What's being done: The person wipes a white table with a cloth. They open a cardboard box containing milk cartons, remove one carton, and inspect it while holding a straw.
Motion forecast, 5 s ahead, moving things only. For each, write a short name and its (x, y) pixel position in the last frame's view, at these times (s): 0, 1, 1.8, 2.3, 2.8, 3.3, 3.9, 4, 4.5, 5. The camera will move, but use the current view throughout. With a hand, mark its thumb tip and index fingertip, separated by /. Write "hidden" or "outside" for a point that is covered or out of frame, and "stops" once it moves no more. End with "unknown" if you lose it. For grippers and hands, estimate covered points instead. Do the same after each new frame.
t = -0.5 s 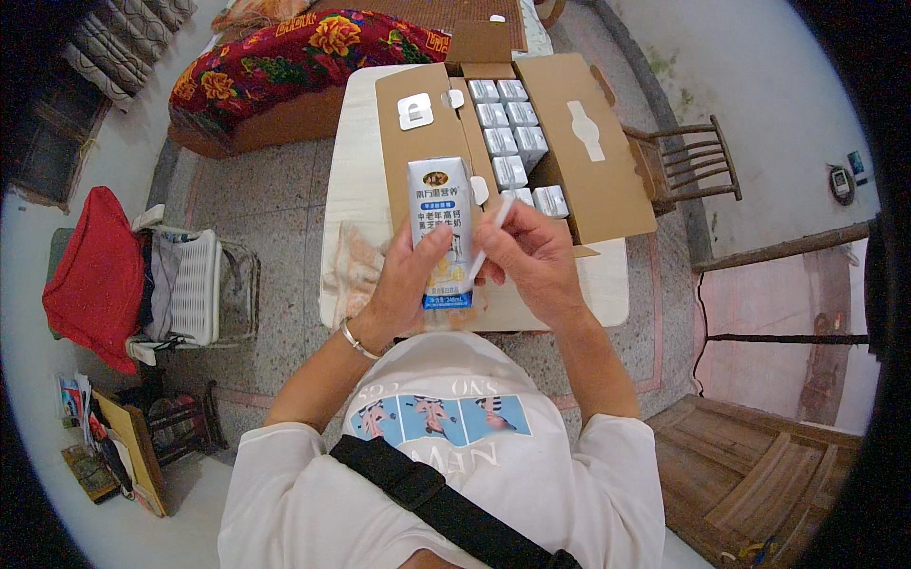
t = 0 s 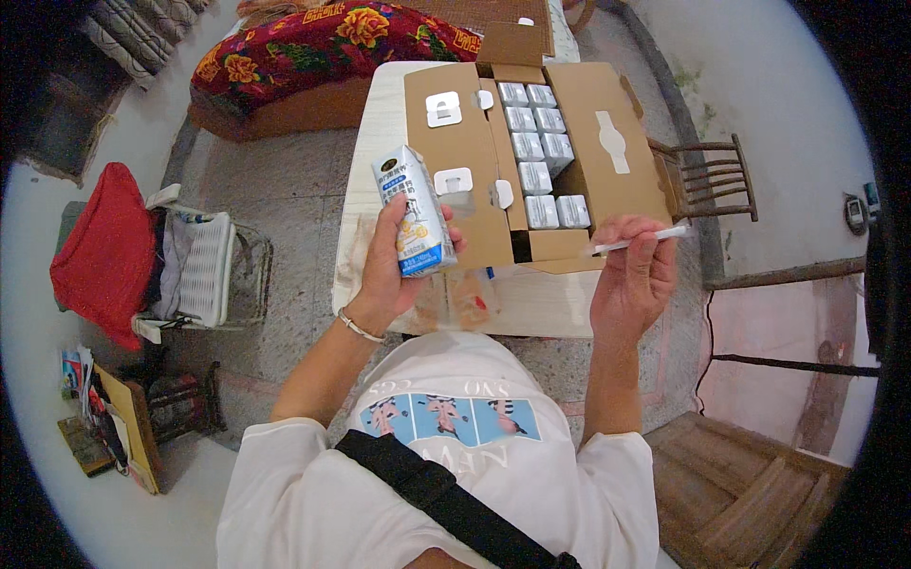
white and blue milk carton: (413, 211) (395, 254) (422, 253) (414, 215) (443, 299) (507, 298) (514, 310) stops
white drinking straw: (638, 239) (638, 259) hidden hidden (533, 324) (566, 339) (504, 342) (486, 342) (454, 350) (468, 341)
open cardboard box of milk cartons: (534, 159) (537, 162) (537, 154) (533, 164) (529, 178) stops
clear plastic straw wrapper: (638, 239) (638, 259) hidden hidden (533, 324) (566, 339) (504, 342) (486, 342) (454, 350) (468, 341)
left hand: (395, 195)/(431, 197) (381, 247)/(411, 230) (427, 243)/(438, 228) (416, 210)/(425, 206) (455, 314)/(445, 286) (507, 317)/(511, 281) (498, 351)/(511, 337) (482, 340)/(492, 328) (455, 355)/(458, 343) (438, 341)/(442, 333)
right hand: (649, 240)/(630, 232) (627, 241)/(619, 240) (616, 225)/(617, 218) (592, 219)/(595, 214) (552, 307)/(536, 301) (571, 334)/(563, 321) (487, 365)/(477, 355) (484, 363)/(474, 356) (464, 370)/(456, 371) (487, 346)/(485, 343)

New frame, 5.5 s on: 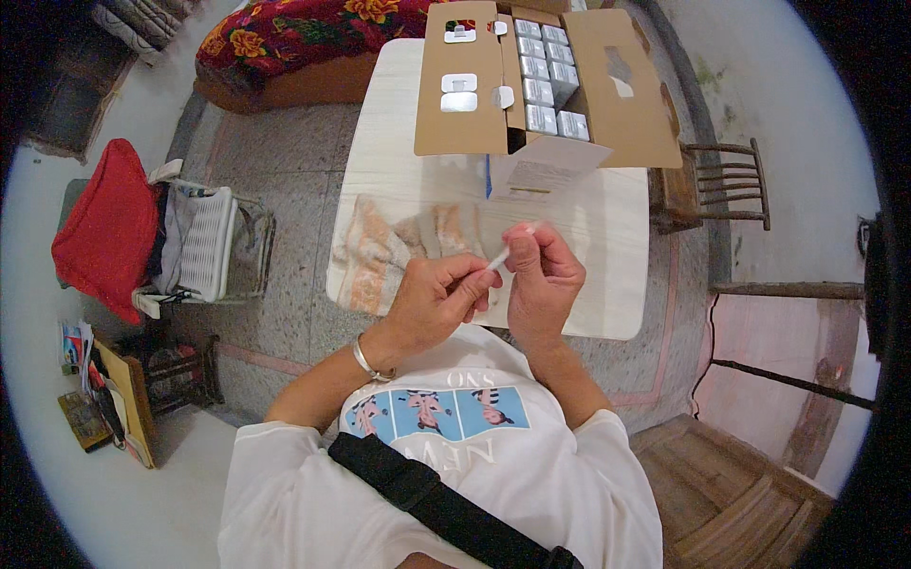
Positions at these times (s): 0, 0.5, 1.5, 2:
white drinking straw: (500, 259) (502, 242) (435, 229) (471, 250)
clear plastic straw wrapper: (500, 259) (508, 236) (477, 271) hidden
left hand: (492, 274)/(497, 287) (485, 267)/(490, 276) (403, 186)/(413, 186) (461, 228)/(462, 215)
right hand: (515, 235)/(509, 235) (491, 249)/(485, 259) (492, 267)/(478, 258) (484, 277)/(475, 276)

